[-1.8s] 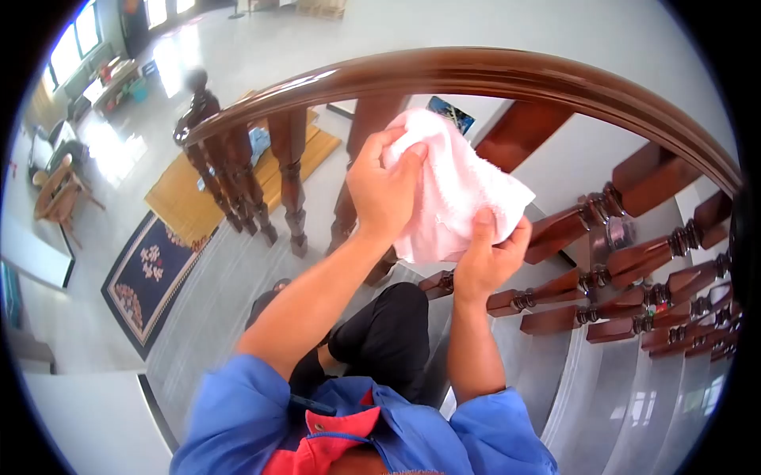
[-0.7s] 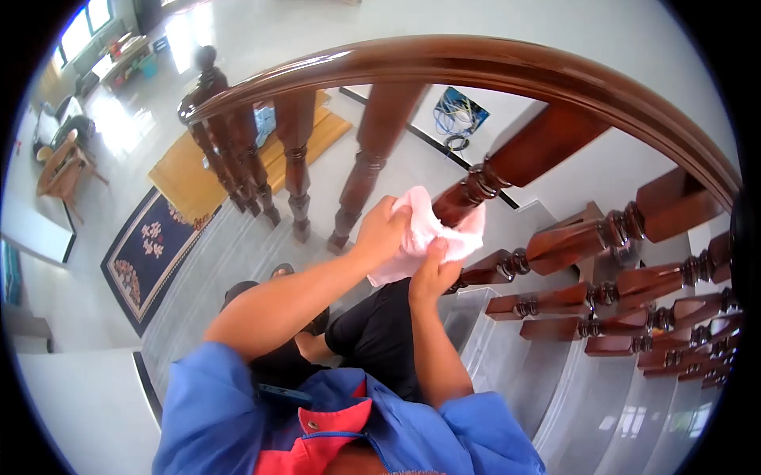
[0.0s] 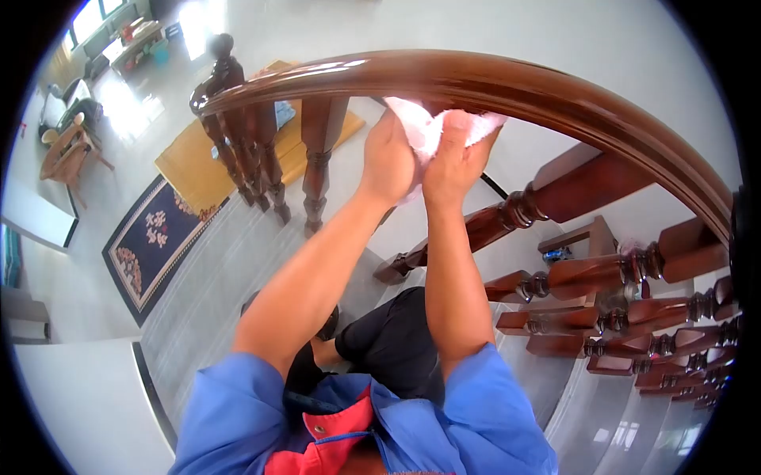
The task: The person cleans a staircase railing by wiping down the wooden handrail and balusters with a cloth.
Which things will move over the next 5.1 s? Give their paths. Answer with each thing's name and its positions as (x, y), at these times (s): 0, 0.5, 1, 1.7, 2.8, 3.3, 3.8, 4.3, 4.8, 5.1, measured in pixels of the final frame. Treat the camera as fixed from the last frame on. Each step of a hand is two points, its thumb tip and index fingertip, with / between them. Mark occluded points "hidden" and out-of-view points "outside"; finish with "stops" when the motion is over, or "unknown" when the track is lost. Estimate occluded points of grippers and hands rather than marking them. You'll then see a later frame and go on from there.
pink cloth: (426, 133) (363, 231) (410, 284) (680, 265) (488, 291) (564, 197) (428, 258) (472, 268) (733, 238) (685, 210)
left hand: (411, 107)/(430, 105) (387, 192)/(384, 203) (401, 256)/(395, 254) (712, 257)/(700, 218) (480, 277)/(477, 263) (578, 177)/(572, 149) (431, 218)/(431, 220) (444, 219)/(445, 222) unknown
right hand: (458, 110)/(482, 89) (377, 217)/(382, 200) (421, 284)/(420, 270) (703, 262)/(696, 238) (485, 303)/(487, 289) (610, 194)/(618, 159) (440, 247)/(446, 233) (500, 273)/(520, 258) unknown

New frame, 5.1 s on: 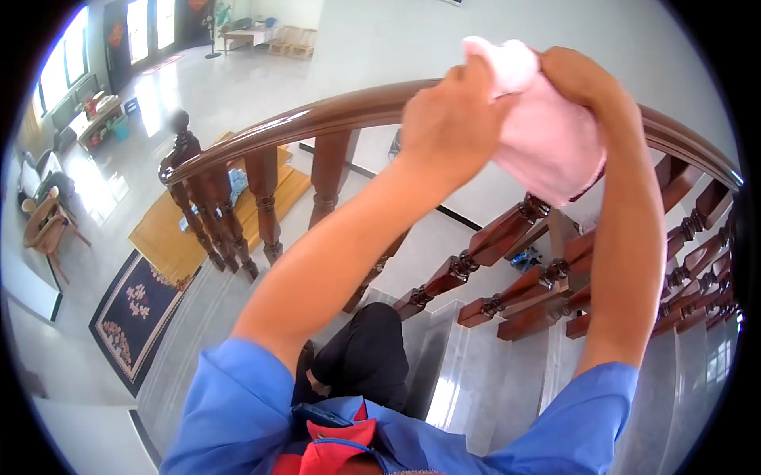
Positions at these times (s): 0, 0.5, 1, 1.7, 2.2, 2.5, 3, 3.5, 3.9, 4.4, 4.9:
pink cloth: (541, 128) (311, 154) (231, 178) (422, 196) (418, 184) (388, 238) (337, 242) (326, 165) (315, 235) (312, 258) (455, 193)
left hand: (510, 98)/(480, 72) (278, 149)/(276, 147) (206, 175)/(224, 158) (386, 169)/(385, 159) (399, 167)/(412, 171) (372, 217)/(384, 213) (313, 202)/(315, 199) (298, 141)/(320, 140) (312, 215)/(313, 216) (303, 222)/(307, 229) (404, 170)/(403, 172)
right hand: (535, 62)/(538, 69) (272, 120)/(291, 111) (219, 148)/(230, 139) (447, 198)/(479, 180) (430, 178)/(452, 162) (400, 237)/(410, 216) (347, 267)/(366, 254) (336, 136)/(365, 113) (325, 221)/(335, 206) (329, 242)/(333, 240) (498, 163)/(520, 139)

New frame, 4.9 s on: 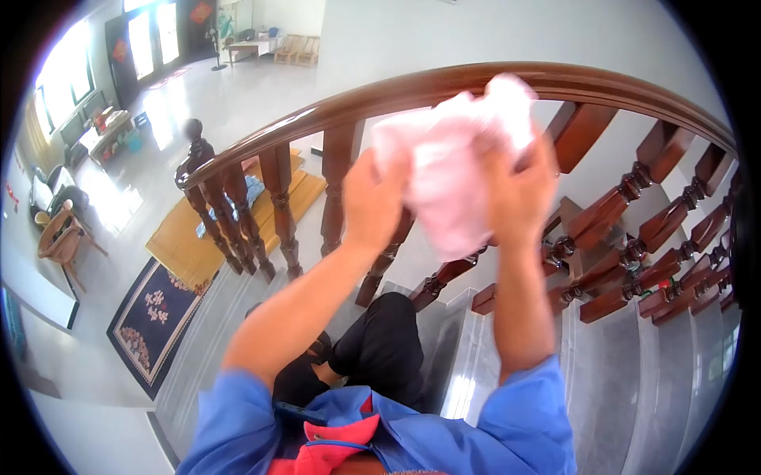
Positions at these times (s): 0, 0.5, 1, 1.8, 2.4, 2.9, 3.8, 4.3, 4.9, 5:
pink cloth: (449, 166) (576, 111) (369, 127) (248, 166) (341, 183) (339, 162) (396, 237) (449, 135) (392, 246) (393, 247)
left hand: (402, 150)/(403, 154) (553, 105)/(543, 104) (326, 116)/(338, 114) (238, 167)/(246, 159) (308, 156)/(307, 162) (317, 151)/(330, 145) (368, 196)/(358, 192) (423, 118)/(437, 123) (380, 212)/(387, 215) (380, 211)/(384, 215)
right hand: (483, 134)/(504, 113) (570, 38)/(579, 55) (345, 86)/(365, 87) (232, 152)/(234, 140) (361, 178)/(378, 169) (360, 143)/(365, 130) (429, 230)/(441, 224) (477, 121)/(477, 103) (419, 238)/(413, 230) (416, 241)/(410, 236)

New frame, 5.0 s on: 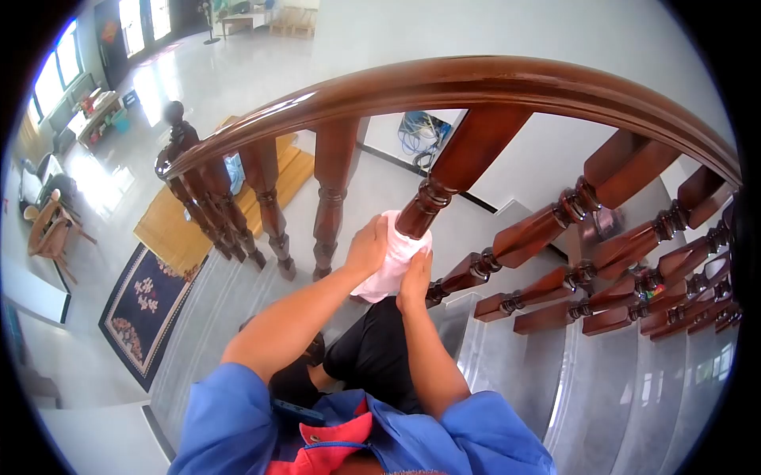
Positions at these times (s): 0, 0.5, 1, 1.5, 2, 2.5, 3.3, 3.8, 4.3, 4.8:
pink cloth: (395, 255) (519, 206) (524, 120) (279, 155) (244, 174) (359, 226) (440, 197) (392, 258) (338, 228) (331, 158)
left hand: (382, 216)/(386, 219) (468, 183)/(451, 186) (499, 117)/(487, 75) (232, 143)/(237, 134) (217, 156)/(223, 154) (332, 180)/(319, 171) (415, 166)/(422, 160) (379, 211)/(381, 217) (294, 182)/(298, 192) (313, 139)/(326, 132)
right hand: (421, 248)/(414, 241) (580, 173)/(623, 167) (499, 28)/(525, 48) (245, 113)/(264, 104) (205, 143)/(209, 126) (369, 254)/(384, 233) (493, 166)/(464, 155) (418, 241)/(409, 230) (365, 254)/(374, 239) (344, 138)/(368, 115)

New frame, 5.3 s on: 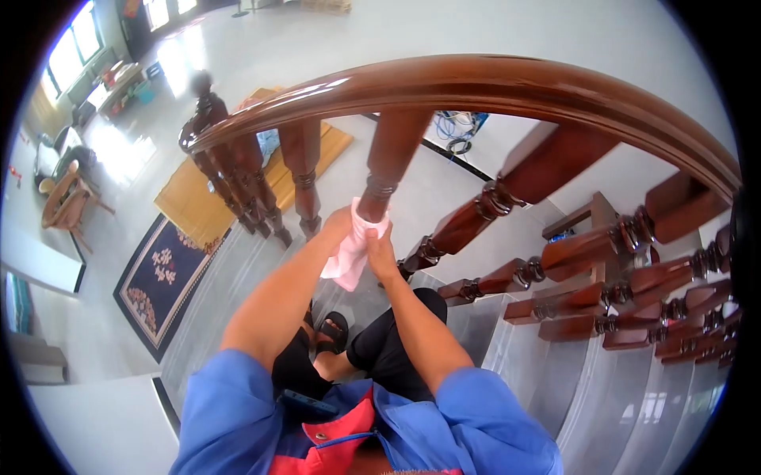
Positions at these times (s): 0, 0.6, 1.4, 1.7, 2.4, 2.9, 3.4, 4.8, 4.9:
pink cloth: (357, 246) (420, 299) (633, 239) (531, 279) (663, 269) (708, 209) (422, 121) (503, 219) (544, 205)
left hand: (367, 207)/(372, 210) (417, 259)/(414, 262) (649, 221)/(637, 199) (542, 272)/(548, 244) (648, 259)/(630, 223) (732, 234)/(688, 94) (379, 119)/(352, 93) (453, 194)/(466, 156) (520, 196)/(508, 138)
right hand: (373, 224)/(383, 209) (441, 292)/(445, 276) (652, 241)/(628, 219) (547, 267)/(537, 250) (714, 258)/(729, 261) (707, 116)/(701, 113) (377, 52)/(395, 50) (544, 236)/(554, 214) (583, 212)/(595, 190)

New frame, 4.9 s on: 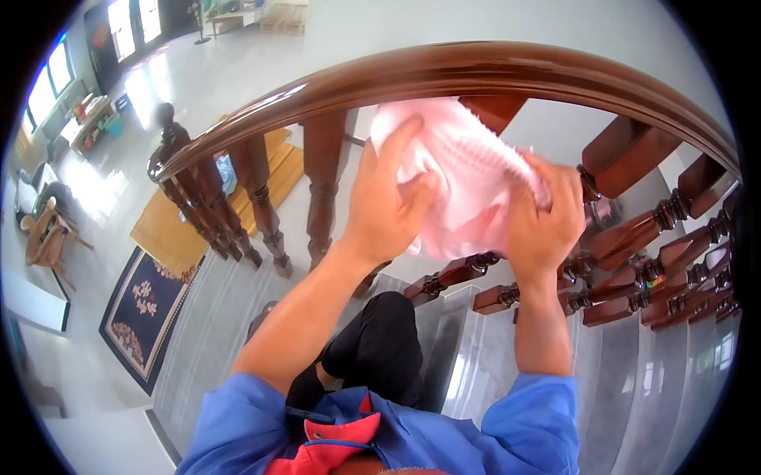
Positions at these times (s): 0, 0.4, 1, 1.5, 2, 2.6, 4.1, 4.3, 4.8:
pink cloth: (461, 178) (457, 149) (402, 228) (527, 242) (574, 188) (466, 264) (365, 121) (297, 137) (280, 121)
left hand: (433, 173)/(414, 122) (448, 162)/(428, 117) (395, 232)/(387, 198) (520, 249)/(519, 208) (571, 207)/(568, 154) (467, 277)/(459, 242) (318, 121)/(295, 105) (261, 136)/(243, 123) (230, 145)/(215, 139)
right hand: (508, 179)/(514, 154) (488, 161)/(487, 126) (423, 230)/(424, 214) (557, 264)/(573, 251) (600, 188)/(593, 177) (492, 264)/(499, 248) (324, 50)/(358, 58) (255, 89)/(289, 90) (225, 138)/(233, 122)

